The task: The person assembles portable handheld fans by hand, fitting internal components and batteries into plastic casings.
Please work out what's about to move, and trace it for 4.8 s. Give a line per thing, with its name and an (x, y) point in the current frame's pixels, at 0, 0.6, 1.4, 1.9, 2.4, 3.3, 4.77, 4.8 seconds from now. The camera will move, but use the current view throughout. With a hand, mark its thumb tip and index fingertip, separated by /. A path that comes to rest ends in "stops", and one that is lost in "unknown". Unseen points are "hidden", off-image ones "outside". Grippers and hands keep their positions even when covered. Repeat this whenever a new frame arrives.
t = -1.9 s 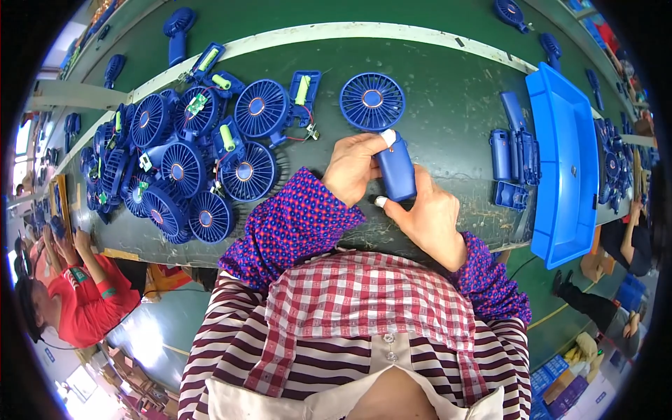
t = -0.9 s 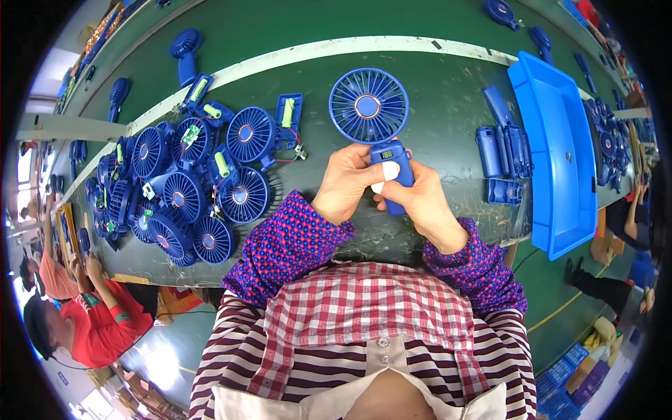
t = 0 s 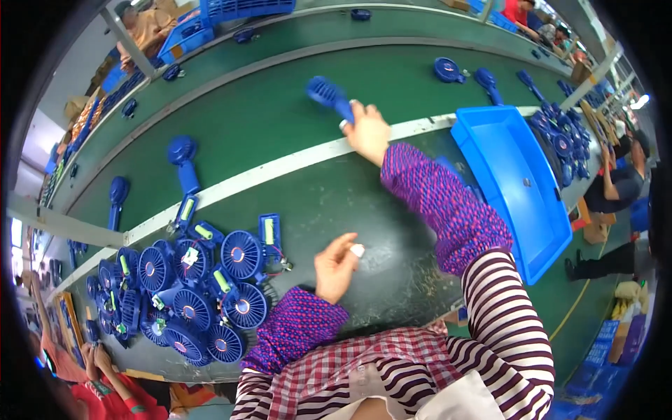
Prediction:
assembled blue handheld fan: (334, 101) (430, 119) stops
round blue fan head with wired circuit board: (242, 255) (242, 255) (383, 201) (396, 187) (393, 211) (369, 220) (351, 224) (347, 222)
blue handle casing with green battery: (270, 234) (270, 234) (309, 240) (342, 256) (352, 276) stops
left hand: (357, 249)/(355, 234) (371, 243)/(368, 238) (386, 283)/(387, 275) (341, 261)/(336, 242) (345, 245)/(365, 254) (366, 254)/(364, 254) (346, 246)/(356, 250) (342, 245)/(354, 248)
right hand: (348, 126)/(357, 105) (259, 209)/(258, 178) (382, 194)/(385, 184) (402, 183)/(401, 168) (405, 204)/(396, 185) (370, 218)/(361, 192) (361, 264)/(359, 260) (362, 265)/(360, 261)

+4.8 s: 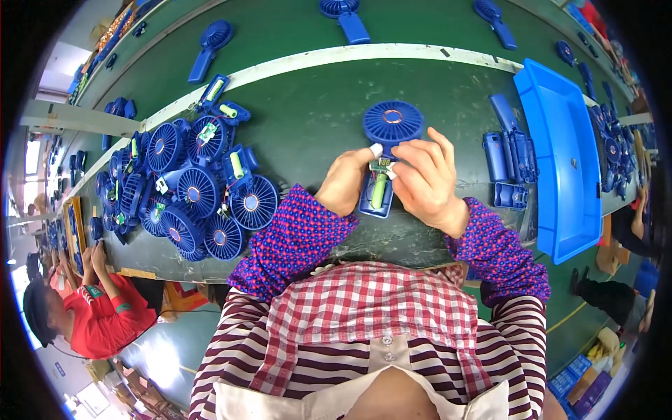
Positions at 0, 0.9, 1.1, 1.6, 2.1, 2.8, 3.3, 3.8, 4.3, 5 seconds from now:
round blue fan head with wired circuit board: (393, 122) (381, 125) (382, 126) (383, 127) (382, 131) (381, 130) (384, 132) (385, 132) (359, 106) (372, 124)
blue handle casing with green battery: (378, 189) (389, 194) (389, 195) (388, 197) (387, 200) (385, 199) (387, 200) (389, 201) (387, 166) (387, 187)
left hand: (380, 149)/(392, 156) (377, 152)/(389, 163) (377, 152)/(390, 164) (375, 154)/(388, 165) (374, 158)/(387, 168) (384, 176)/(391, 176) (385, 173)/(392, 177) (388, 171)/(395, 174) (382, 150)/(384, 140) (381, 164)/(389, 162)
right hand: (399, 174)/(398, 167) (409, 168)/(407, 161) (409, 167)/(406, 161) (410, 172)/(405, 162) (409, 181)/(399, 172) (404, 180)/(399, 174) (403, 181)/(399, 176) (404, 177)/(401, 174) (385, 166)/(402, 138) (498, 122)/(507, 111)

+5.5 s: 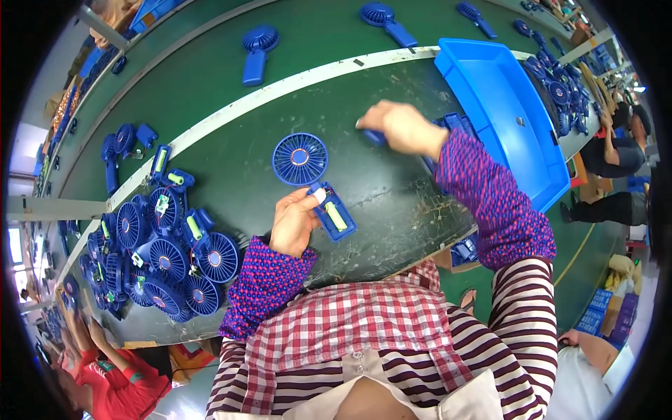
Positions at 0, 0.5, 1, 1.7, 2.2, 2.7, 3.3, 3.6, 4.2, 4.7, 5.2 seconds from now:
round blue fan head with wired circuit board: (300, 159) (304, 158) (304, 163) (305, 161) (307, 162) (306, 160) (310, 152) (310, 151) (304, 132) (296, 29) (308, 19)
blue handle casing with green battery: (333, 213) (333, 216) (329, 220) (326, 214) (326, 215) (329, 215) (333, 218) (336, 217) (332, 193) (314, 45) (336, 33)
blue handle cover: (374, 134) (384, 148) (367, 154) (328, 210) (329, 213) (331, 214) (334, 216) (336, 215) (333, 192) (314, 45) (336, 33)
blue handle casing with green battery: (146, 135) (146, 135) (146, 135) (146, 135) (146, 135) (146, 135) (146, 135) (146, 135) (146, 135) (146, 135) (206, 142)
left hand: (320, 193)/(327, 190) (324, 195)/(331, 191) (326, 197)/(332, 193) (306, 179)/(330, 185) (323, 188)/(335, 191) (326, 186)/(335, 189) (330, 189)/(336, 190) (331, 189)/(338, 192) (331, 181)/(336, 169) (334, 167)/(329, 154) (340, 169)/(335, 157)
right hand: (392, 132)/(367, 123) (382, 162)/(401, 135) (380, 172)/(384, 141) (345, 226)/(346, 189) (345, 226)/(346, 189) (341, 239)/(350, 190) (329, 220)/(327, 215) (330, 219)/(327, 216) (330, 199)/(323, 192) (320, 61)/(327, 42) (238, 84)/(244, 77)

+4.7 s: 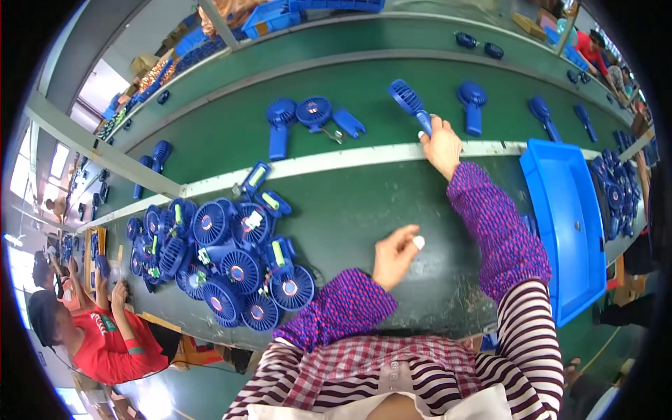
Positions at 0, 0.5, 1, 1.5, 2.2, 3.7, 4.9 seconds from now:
blue handle casing with green battery: (425, 122) (446, 117) stops
blue handle cover: (425, 122) (446, 117) stops
round blue fan head with wired circuit board: (313, 111) (313, 111) (418, 166) (419, 216) (418, 217) (420, 233) (404, 210)
blue handle casing with green battery: (349, 123) (382, 174) (412, 228) (399, 278) (399, 280) (402, 290) (404, 274)
left hand: (417, 240)/(414, 226) (421, 242)/(418, 230) (417, 237)/(392, 199) (400, 284)/(390, 258) (396, 284)/(388, 268) (415, 264)/(413, 267) (393, 236)/(408, 240)
right hand: (424, 135)/(433, 119) (345, 133)/(351, 127) (414, 181)/(406, 185) (464, 227)/(476, 234) (413, 216)/(430, 189) (421, 232)/(415, 202) (420, 267)/(421, 261)

